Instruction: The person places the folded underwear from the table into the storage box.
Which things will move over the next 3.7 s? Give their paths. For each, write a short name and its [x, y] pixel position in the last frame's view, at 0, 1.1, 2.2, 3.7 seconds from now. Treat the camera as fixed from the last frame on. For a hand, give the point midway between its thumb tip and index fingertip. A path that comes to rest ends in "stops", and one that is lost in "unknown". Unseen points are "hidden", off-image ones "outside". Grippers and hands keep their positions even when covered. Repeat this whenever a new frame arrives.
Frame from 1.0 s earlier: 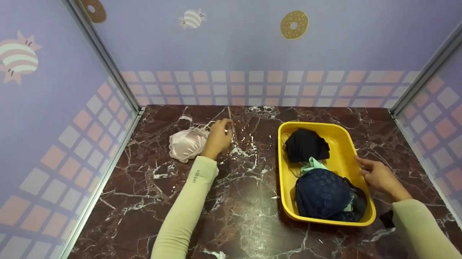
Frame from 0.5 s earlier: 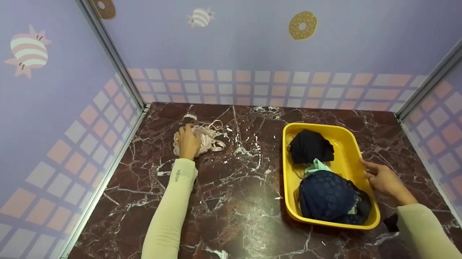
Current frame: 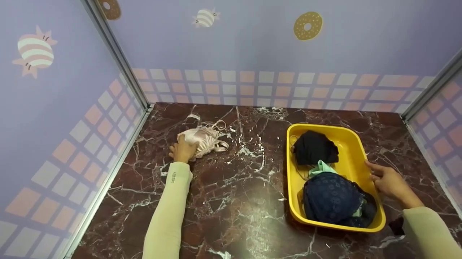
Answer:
pale pink satin bra: [201, 141] [208, 136] [258, 103] hidden
left hand: [189, 136] [198, 130] [245, 105] unknown

